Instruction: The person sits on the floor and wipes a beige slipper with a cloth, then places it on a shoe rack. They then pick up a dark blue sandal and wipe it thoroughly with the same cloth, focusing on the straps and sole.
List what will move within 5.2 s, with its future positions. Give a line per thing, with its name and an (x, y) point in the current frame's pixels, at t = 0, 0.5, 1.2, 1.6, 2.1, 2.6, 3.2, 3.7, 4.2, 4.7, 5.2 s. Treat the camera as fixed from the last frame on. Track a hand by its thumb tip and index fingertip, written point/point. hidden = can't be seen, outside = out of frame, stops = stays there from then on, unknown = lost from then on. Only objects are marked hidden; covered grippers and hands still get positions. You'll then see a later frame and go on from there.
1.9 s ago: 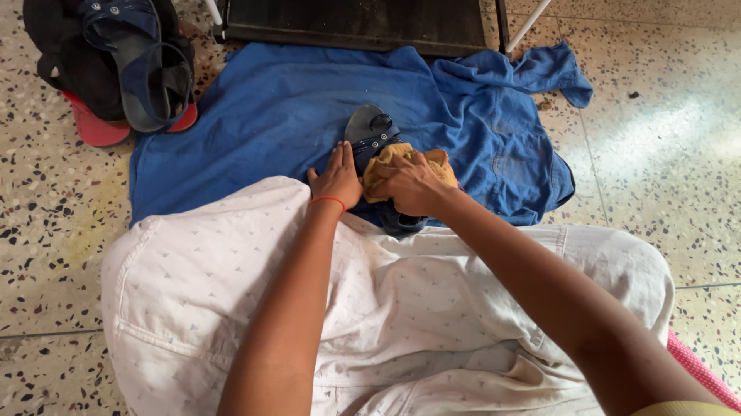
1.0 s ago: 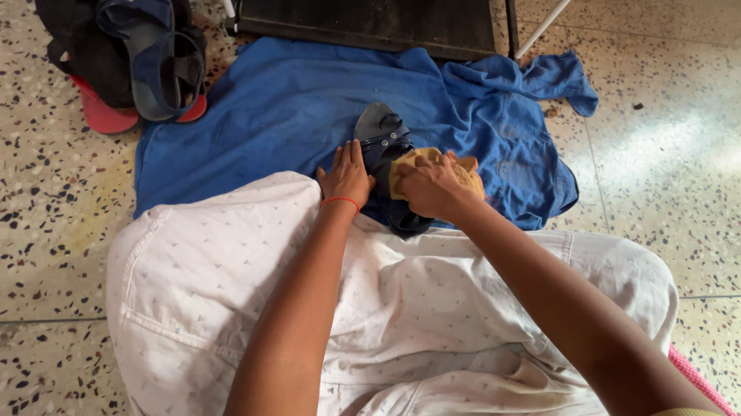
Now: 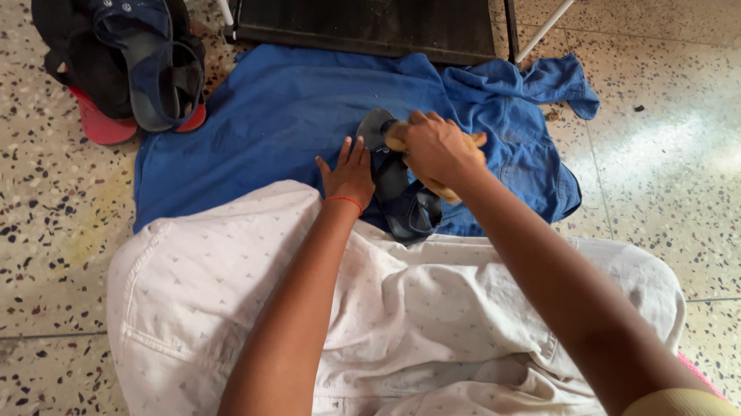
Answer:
tan wiping cloth: (435, 157) (436, 158) (408, 128) (430, 161) (415, 134) (410, 141) (423, 170) (435, 175) (439, 202) (475, 207) (431, 208)
left hand: (365, 180)/(366, 147) (372, 186)/(369, 147) (371, 191)/(368, 149) (370, 188)/(368, 152) (371, 189)/(368, 151) (371, 190)/(368, 151) (370, 183)/(368, 148) (373, 187)/(366, 149) (374, 183)/(365, 144) (418, 177)/(402, 148) (399, 175)/(400, 164)
right hand: (409, 161)/(403, 142) (393, 149)/(396, 144) (373, 141)/(368, 124) (412, 134)/(419, 130) (398, 136)/(383, 116) (385, 147)/(370, 131) (415, 192)/(390, 185) (428, 189)/(400, 185) (431, 226)/(402, 221) (465, 187)/(461, 163) (446, 219)/(416, 210)

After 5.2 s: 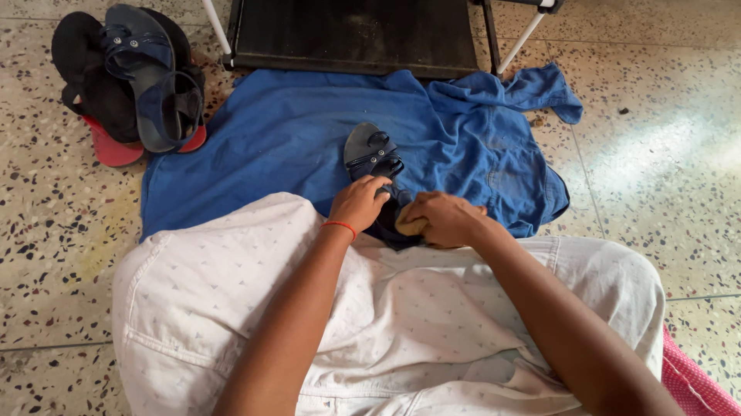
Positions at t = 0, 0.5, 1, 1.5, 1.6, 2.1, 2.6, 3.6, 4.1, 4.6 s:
tan wiping cloth: (417, 221) (433, 220) (420, 228) (443, 211) (420, 200) (421, 192) (404, 211) (423, 202) (420, 198) (380, 151)
left hand: (386, 192)/(387, 181) (390, 184)/(381, 169) (387, 202)/(379, 173) (383, 204)/(376, 174) (382, 205)/(376, 174) (377, 211)/(380, 175) (376, 204)/(380, 173) (375, 189)/(379, 159) (367, 197)/(359, 171) (376, 200)/(359, 171)
right hand: (432, 231)/(403, 224) (406, 223)/(391, 215) (438, 235)/(412, 233) (440, 208)/(416, 191) (420, 209)/(403, 190) (426, 201)/(408, 187) (413, 231)/(390, 221) (411, 219)/(393, 201) (404, 224)/(393, 221) (376, 178)/(354, 160)

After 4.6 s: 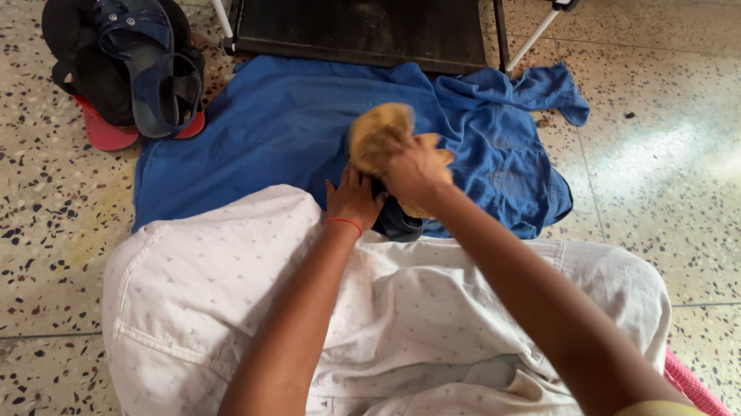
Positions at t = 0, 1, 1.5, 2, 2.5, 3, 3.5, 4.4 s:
tan wiping cloth: (391, 144) (387, 136) (415, 155) (392, 151) (389, 149) (377, 144) (386, 141) (472, 189)
left hand: (384, 195)/(368, 164) (377, 197)/(361, 154) (380, 198)/(360, 150) (377, 196)/(359, 150) (374, 194)/(358, 147) (375, 192)/(360, 152) (377, 197)/(360, 152) (375, 197)/(355, 160)
right hand: (386, 173)/(364, 153) (388, 162)/(375, 132) (397, 156)/(408, 128) (382, 188)/(373, 160) (376, 186)/(368, 157) (375, 184)/(360, 152) (375, 171)/(363, 149) (459, 200)/(451, 186)

